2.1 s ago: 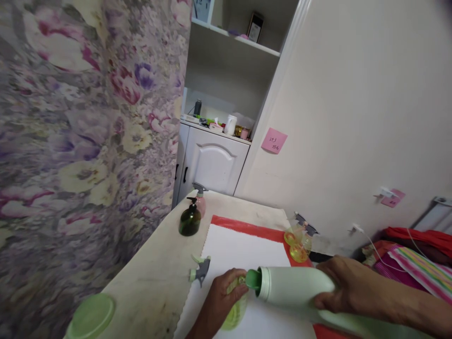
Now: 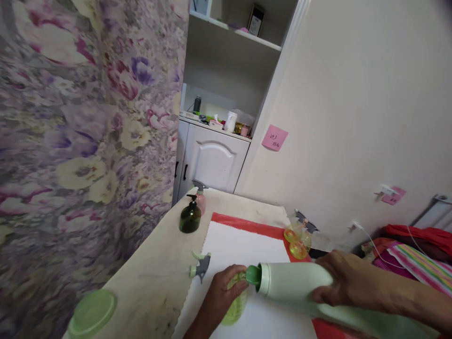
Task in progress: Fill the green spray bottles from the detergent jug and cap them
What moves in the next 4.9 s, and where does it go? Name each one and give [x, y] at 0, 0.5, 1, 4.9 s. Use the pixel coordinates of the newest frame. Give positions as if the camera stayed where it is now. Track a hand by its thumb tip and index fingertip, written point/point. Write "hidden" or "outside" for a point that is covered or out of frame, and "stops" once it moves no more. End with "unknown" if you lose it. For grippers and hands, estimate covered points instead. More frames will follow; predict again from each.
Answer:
pale green detergent jug: [321, 296] [321, 295] [322, 296] [270, 240]
gray and green spray trigger head: [201, 266] [201, 266] [201, 266] [211, 247]
left hand: [248, 282]/[251, 276] [248, 282]/[250, 276] [249, 282]/[251, 276] [229, 264]/[218, 253]

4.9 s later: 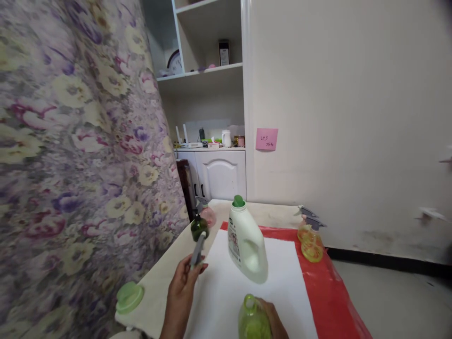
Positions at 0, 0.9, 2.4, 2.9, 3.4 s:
translucent green spray bottle: hidden [251, 331] outside [262, 336] [259, 327]
gray and green spray trigger head: [198, 251] [220, 273] [233, 291] [226, 292] [220, 294]
left hand: [197, 263]/[195, 256] [231, 292]/[227, 276] [243, 314]/[249, 297] unknown

